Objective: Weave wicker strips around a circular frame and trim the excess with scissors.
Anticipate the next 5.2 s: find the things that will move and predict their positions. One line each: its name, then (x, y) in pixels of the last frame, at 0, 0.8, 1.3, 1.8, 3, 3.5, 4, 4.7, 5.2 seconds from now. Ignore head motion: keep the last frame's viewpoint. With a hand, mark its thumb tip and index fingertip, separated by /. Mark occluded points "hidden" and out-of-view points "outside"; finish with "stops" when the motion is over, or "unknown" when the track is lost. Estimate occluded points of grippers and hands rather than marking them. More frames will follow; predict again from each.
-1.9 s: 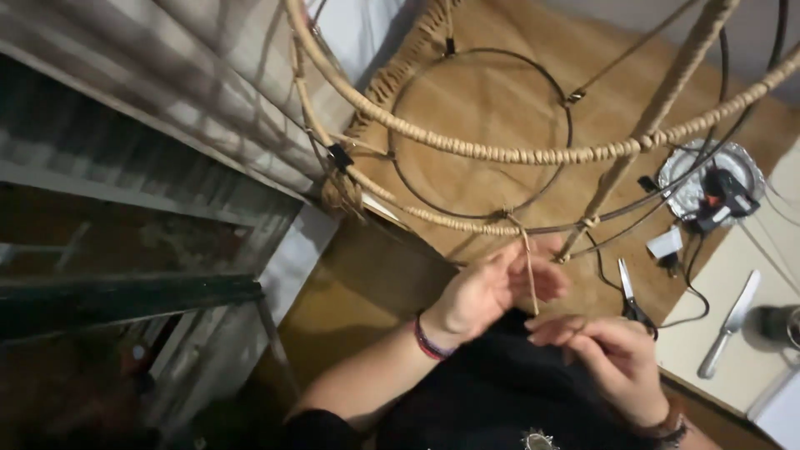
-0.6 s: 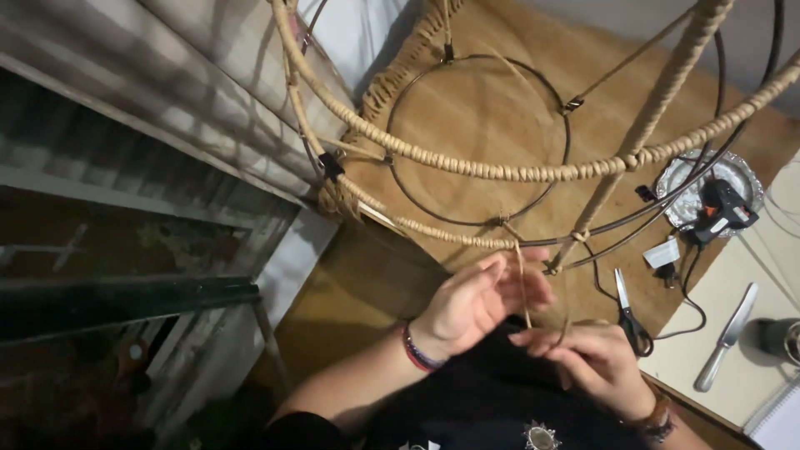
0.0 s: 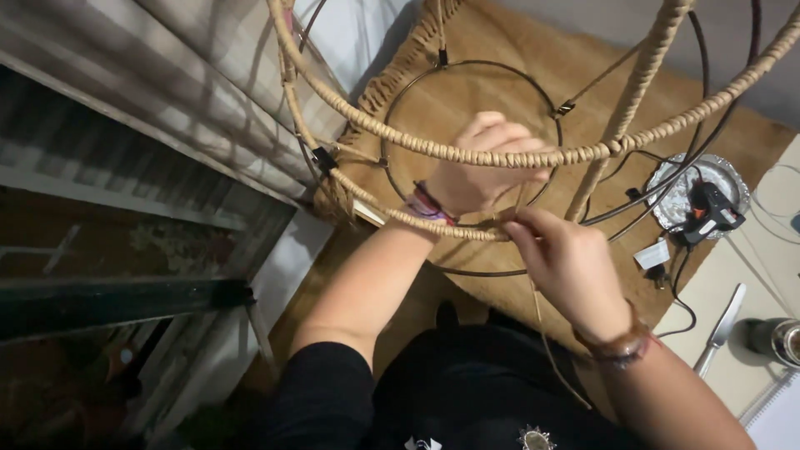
thin tan wicker strip: (521, 200) (477, 292) (540, 199) (514, 304) (514, 303) (533, 204) (532, 271) (541, 200) (536, 295)
left hand: (544, 168)/(556, 157) (507, 224)/(509, 236) (554, 181)/(549, 166) (518, 252)/(545, 261) (521, 255)/(529, 277) (564, 171)/(561, 156) (534, 269)/(555, 286) (567, 175)/(565, 163) (544, 258)/(540, 287)
right hand: (519, 229)/(516, 220) (551, 302)/(538, 281) (527, 228)/(528, 228) (537, 364)/(522, 349) (530, 349)/(515, 337) (523, 230)/(531, 219) (545, 341)/(537, 332) (535, 226)/(537, 224) (542, 337)/(529, 320)

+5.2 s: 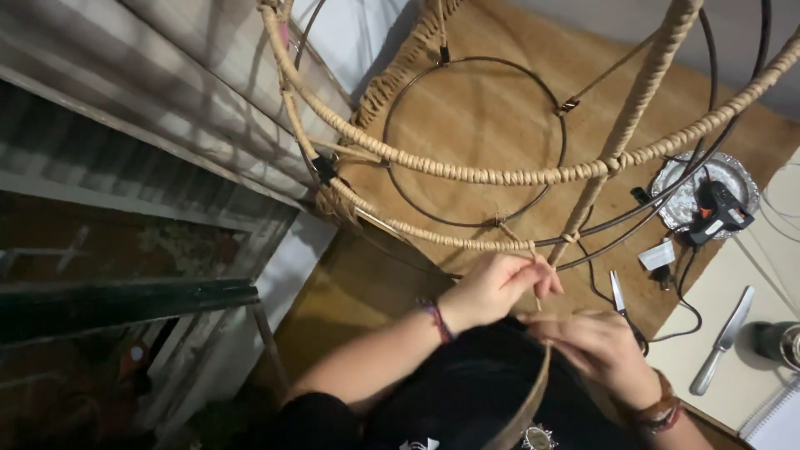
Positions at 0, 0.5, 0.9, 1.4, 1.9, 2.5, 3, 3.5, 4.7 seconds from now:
thin tan wicker strip: (539, 302) (548, 221) (551, 284) (533, 245) (556, 208) (558, 329) (545, 216) (558, 260) (555, 210)
left hand: (548, 265)/(543, 294) (574, 196)/(560, 185) (515, 242)/(528, 247) (522, 229)/(530, 232) (570, 191)/(563, 159) (546, 256)/(547, 274) (553, 179)/(550, 182) (519, 225)/(504, 190) (558, 198)/(547, 192)
right hand: (545, 346)/(532, 328) (537, 244)/(544, 230) (574, 325)/(563, 332) (584, 268)/(573, 236) (550, 236)/(551, 236) (556, 322)/(540, 306) (555, 232)/(558, 217) (575, 319)/(557, 310) (551, 232)/(557, 228)

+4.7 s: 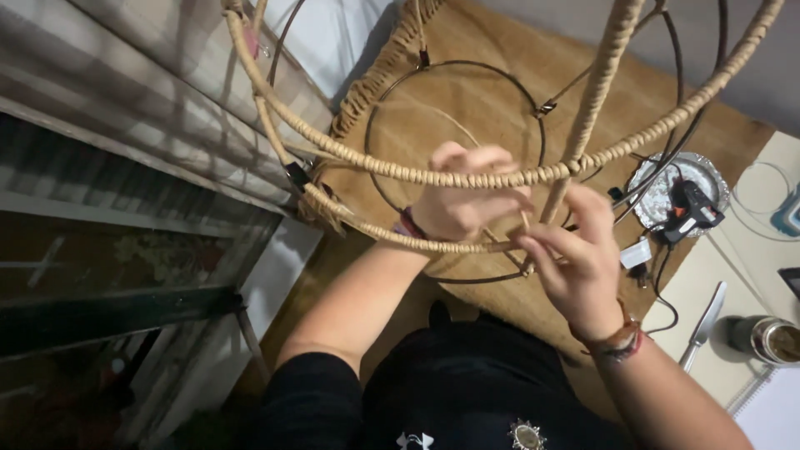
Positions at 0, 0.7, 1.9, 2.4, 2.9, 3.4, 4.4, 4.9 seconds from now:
thin tan wicker strip: (524, 219) (511, 253) (538, 338) (524, 215) (528, 227) (539, 347) (538, 235) (540, 328)
left hand: (526, 206)/(517, 200) (504, 251)/(507, 245) (522, 265)/(538, 285) (525, 193)/(512, 180) (536, 216)/(527, 201) (526, 262)/(533, 286) (555, 221)/(532, 198) (534, 263)/(542, 264)
right hand: (519, 240)/(525, 236) (556, 336)/(547, 282) (522, 340)/(514, 325) (555, 239)/(549, 226) (525, 239)/(531, 234) (525, 341)/(513, 329) (527, 248)/(532, 238) (527, 318)/(519, 308)

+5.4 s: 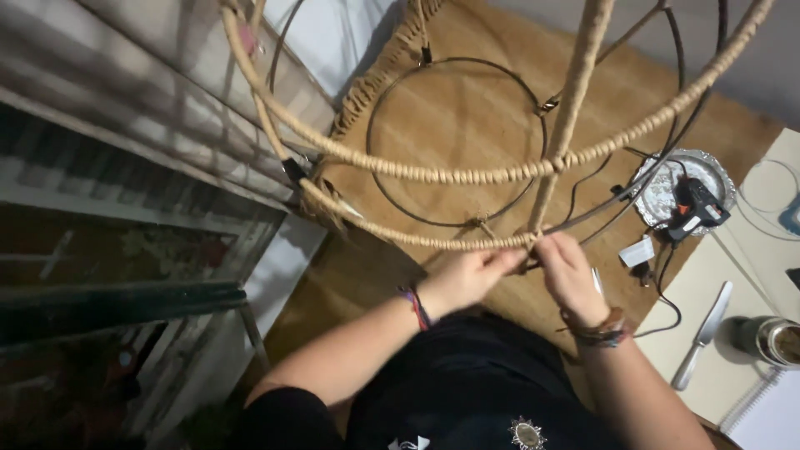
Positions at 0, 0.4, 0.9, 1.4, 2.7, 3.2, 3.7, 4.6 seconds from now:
wicker-wrapped circular wire frame: (481, 143) (478, 151) (486, 146) (482, 151) (448, 119) (442, 98) (428, 103) (451, 108)
thin tan wicker strip: (529, 254) (530, 256) (534, 223) (553, 251) (540, 259) (517, 255) hidden hidden
black binder clip: (294, 170) (294, 170) (294, 170) (294, 170) (294, 170) (272, 167) (538, 258) (526, 241)
left hand: (524, 250)/(513, 276) (534, 263)/(512, 285) (544, 206)/(542, 209) (517, 244)/(519, 238) (491, 233)/(497, 229) (513, 254)/(515, 252) (498, 246)/(500, 241) (507, 233)/(504, 236)
right hand: (539, 236)/(524, 245) (539, 237)/(525, 252) (548, 229)/(544, 246) (556, 252)/(561, 254) (300, 220)/(308, 171) (262, 185)/(292, 185) (538, 276)/(549, 268) (526, 246)/(534, 234)

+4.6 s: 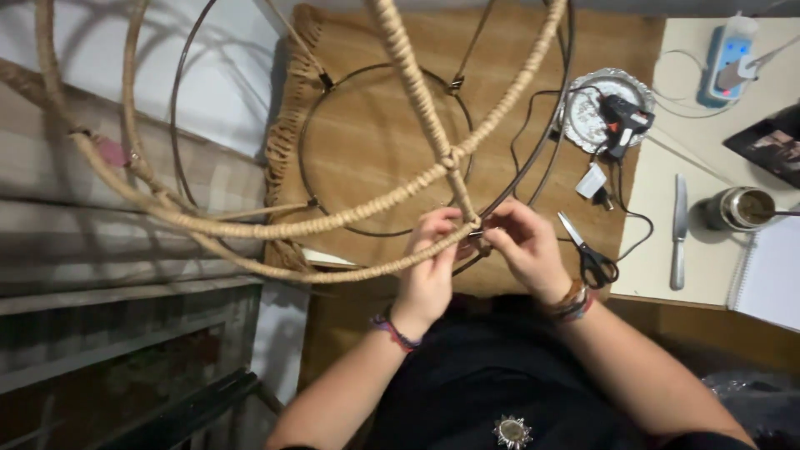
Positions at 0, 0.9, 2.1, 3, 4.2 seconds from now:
wicker-wrapped circular wire frame: (350, 144) (353, 146) (350, 141) (350, 141) (354, 85)
black-handled scissors: (586, 252) (584, 256) (505, 301) (565, 232) (538, 285)
left hand: (456, 236)/(456, 238) (454, 264)/(444, 236) (443, 254)/(454, 250) (516, 281)/(532, 281) (424, 231)/(437, 228)
right hand: (483, 236)/(485, 221) (588, 283)/(595, 265) (482, 317)/(490, 296) (563, 237)/(560, 232) (414, 220)/(462, 158)

